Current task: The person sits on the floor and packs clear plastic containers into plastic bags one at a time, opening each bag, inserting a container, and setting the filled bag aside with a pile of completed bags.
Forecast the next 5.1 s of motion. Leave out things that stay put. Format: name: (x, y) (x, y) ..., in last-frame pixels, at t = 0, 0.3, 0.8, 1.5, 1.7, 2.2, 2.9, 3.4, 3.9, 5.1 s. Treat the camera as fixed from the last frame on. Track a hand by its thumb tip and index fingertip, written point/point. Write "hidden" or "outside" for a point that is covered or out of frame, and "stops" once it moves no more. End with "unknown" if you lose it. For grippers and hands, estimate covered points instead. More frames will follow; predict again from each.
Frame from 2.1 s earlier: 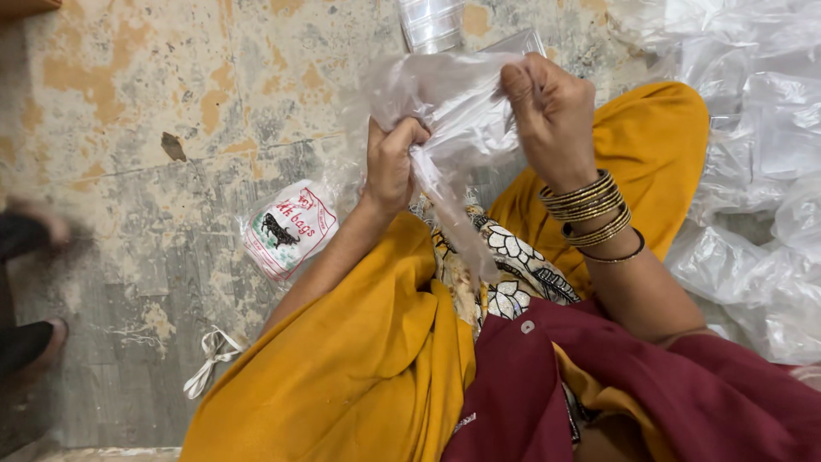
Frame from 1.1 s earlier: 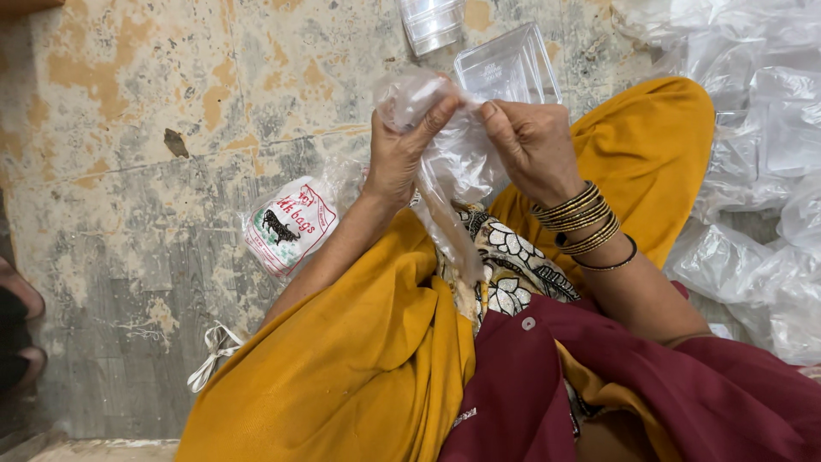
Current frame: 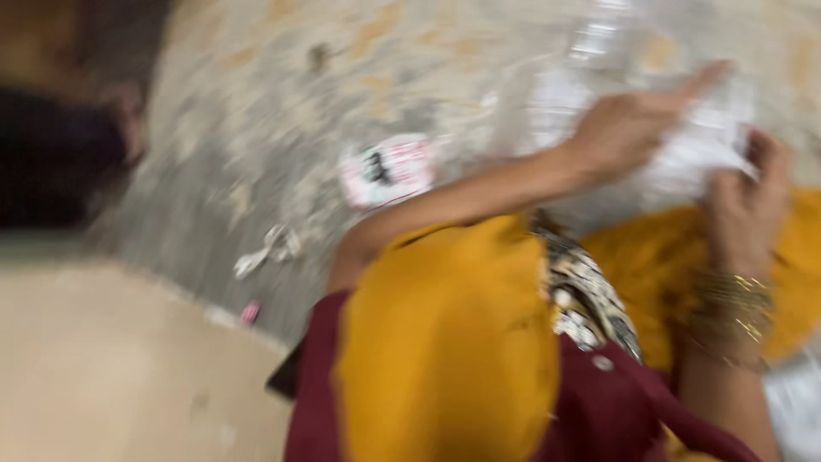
bunch of clear plastic bags: (558, 109) (533, 88) (506, 126) (531, 123) (556, 141) (566, 139) (562, 149) (580, 149) (577, 129) (572, 131)
clear plastic bag: (693, 148) (681, 161) (675, 172) (553, 200) (543, 244) outside hidden hidden hidden hidden
clear plastic container: (712, 115) (712, 113) (711, 108) (692, 215) (713, 268) outside hidden hidden hidden hidden
clear plastic container: hidden hidden hidden (670, 127) (670, 127) (670, 127) (670, 127) (683, 119) (722, 116) (722, 116)
left hand: (664, 123)/(718, 57) (712, 95)/(683, 69) (687, 143)/(676, 89) (551, 138)/(560, 134) (585, 157)/(588, 160) (557, 157)/(582, 120) (567, 126)/(568, 110) (608, 116)/(610, 109) (586, 99)/(591, 121) (607, 134)/(603, 130)
right hand: (722, 178)/(743, 137) (688, 186)/(695, 159) (725, 186)/(741, 158) (642, 190)/(656, 140) (624, 214)/(610, 207) outside (685, 189)/(792, 81) (667, 162)/(728, 61) (619, 141)/(619, 148) (631, 142)/(623, 144)

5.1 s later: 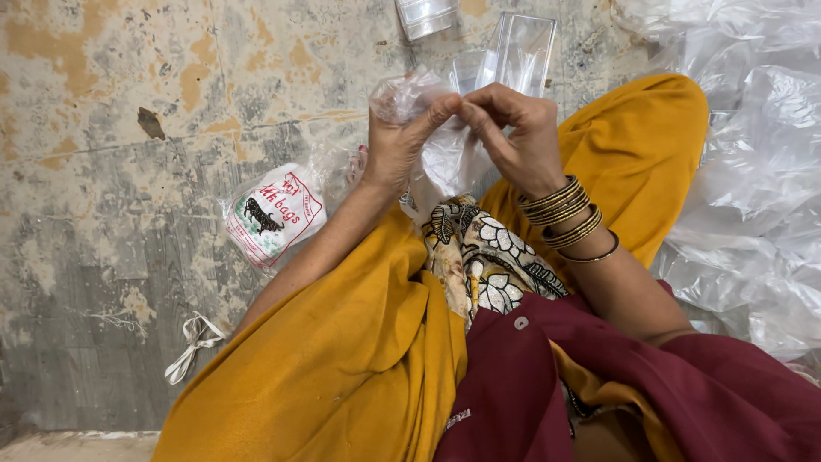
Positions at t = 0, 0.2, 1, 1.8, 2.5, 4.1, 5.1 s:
bunch of clear plastic bags: (413, 113) (414, 104) (411, 108) (416, 138) (422, 95) (415, 155) (416, 160)
clear plastic bag: hidden hidden (463, 152) (484, 138) (473, 129) hidden hidden
clear plastic container: (523, 54) (523, 54) (523, 54) (523, 54) (478, 107) hidden hidden
left hand: (443, 104)/(441, 99) (441, 100)/(442, 101) (445, 109)/(447, 110) (459, 120)/(467, 126) (452, 78)/(457, 73) (403, 121)/(408, 104) (409, 121)/(424, 120)
right hand: (464, 105)/(461, 107) (474, 99)/(465, 108) (485, 99)/(482, 111) (540, 80)/(523, 96) (527, 89)/(506, 69) outside unknown

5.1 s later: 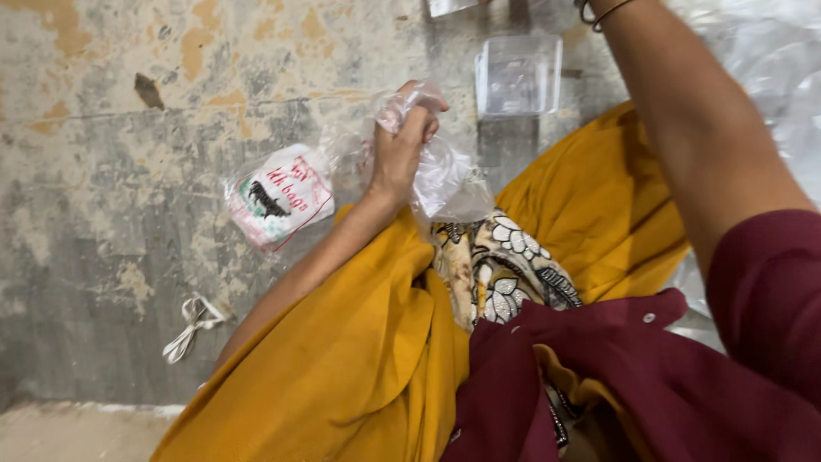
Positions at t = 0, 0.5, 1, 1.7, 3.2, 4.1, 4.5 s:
bunch of clear plastic bags: (430, 154) (421, 156) (434, 161) (424, 142) (528, 83) (502, 74) (480, 84)
stack of clear plastic containers: hidden hidden hidden (564, 33) (615, 41) stops
left hand: (425, 111)/(441, 110) (419, 116)/(429, 114) (431, 118)/(441, 121) (427, 88)/(441, 100) (568, 51)/(586, 34) (587, 72)/(569, 53) (555, 65)/(557, 85)

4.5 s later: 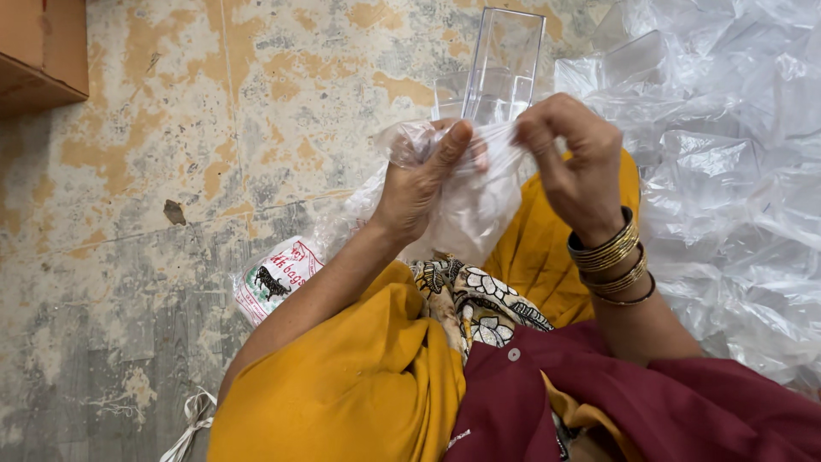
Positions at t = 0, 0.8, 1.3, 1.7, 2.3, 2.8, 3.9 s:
bunch of clear plastic bags: (417, 154) (373, 135) (385, 157) (410, 168) (428, 162) (416, 152) (349, 147)
clear plastic bag: (477, 186) (457, 129) (426, 262) hidden hidden hidden hidden
clear plastic container: (505, 58) (473, 108) (444, 245) hidden hidden hidden hidden
clear plastic bag: hidden hidden hidden hidden hidden (464, 200) (478, 145)
clear plastic container: hidden hidden (471, 105) (471, 105) (471, 105) (471, 105) (483, 122)
left hand: (458, 136)/(467, 149) (446, 104)/(435, 55) (430, 154)/(434, 150) (422, 158)/(440, 131) (455, 145)/(460, 128) (456, 142)/(450, 147) (474, 110)/(458, 83)
right hand: (528, 119)/(523, 138) (534, 61)/(501, 49) (491, 188)/(464, 176) (774, 60)/(773, 65) (487, 135)/(481, 144) (485, 147)/(486, 152) (511, 147)/(508, 120)

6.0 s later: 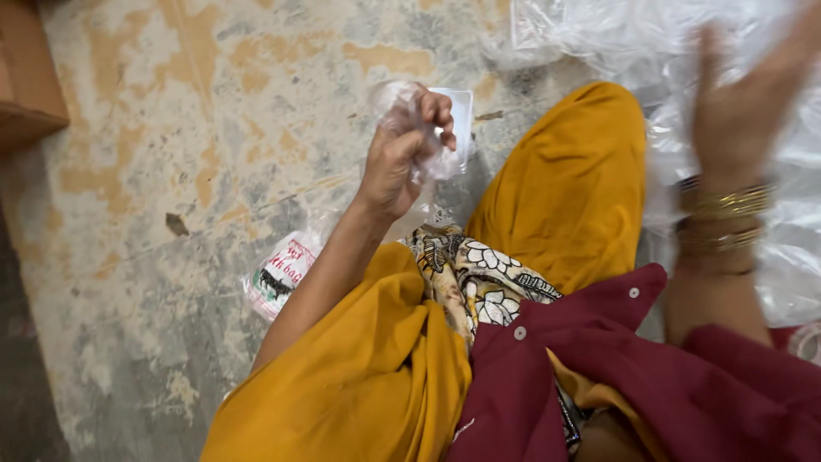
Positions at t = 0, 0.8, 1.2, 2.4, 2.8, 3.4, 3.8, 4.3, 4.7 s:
clear plastic bag: hidden (441, 145) (427, 181) (438, 176) (469, 156) (451, 152) (445, 150) (428, 138) (446, 162)
clear plastic container: (449, 118) (449, 118) (449, 118) (449, 118) (449, 118) (437, 105) (407, 104) (431, 117) (452, 145)
left hand: (429, 143)/(427, 118) (451, 145)/(436, 131) (441, 122)/(438, 119) (440, 146)/(441, 146) (437, 134)/(440, 130) (440, 108)/(427, 86) (435, 104)/(425, 90) (416, 79)/(416, 90) (420, 94)/(424, 101)
right hand: (641, 74)/(722, 18) (470, 99)/(470, 90) (457, 128)/(459, 121) (493, 108)/(488, 120) (505, 146)/(511, 113) (469, 153)/(474, 128) (459, 166)/(456, 138) (466, 144)/(469, 132) (485, 108)/(462, 105)

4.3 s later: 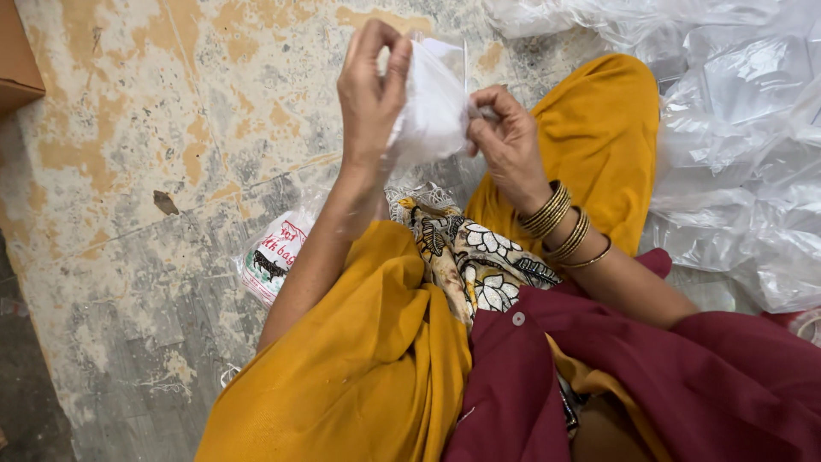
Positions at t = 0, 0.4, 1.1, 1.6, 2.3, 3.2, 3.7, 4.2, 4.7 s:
clear plastic bag: (426, 113) (445, 139) (617, 63) hidden hidden hidden hidden hidden hidden
clear plastic container: (430, 90) (452, 122) (662, 44) hidden hidden hidden hidden hidden hidden
clear plastic container: hidden (293, 156) (293, 156) (293, 156) (293, 158) (384, 143) (397, 162) stops
clear plastic container: hidden hidden (340, 130) (340, 130) (358, 119) (389, 149) (501, 57) (483, 50) (425, 105)
clear plastic container: hidden hidden (389, 109) (389, 109) (389, 109) (389, 109) (389, 109) (382, 92) (389, 104)
left hand: (414, 46)/(414, 59) (418, 64)/(422, 71) (431, 145)/(438, 142) (251, 152)/(213, 142) (323, 167)/(265, 135) (372, 164)/(360, 126) (381, 157)/(347, 133) (390, 91)/(368, 48) (378, 111)/(362, 82)
right hand: (467, 119)/(470, 107) (488, 80)/(464, 76) (781, 15)/(753, 45) (729, 5)/outside (362, 142)/(357, 133) (394, 178)/(409, 142) (480, 62)/(512, 28) (474, 64)/(494, 27) (420, 152)/(414, 71)

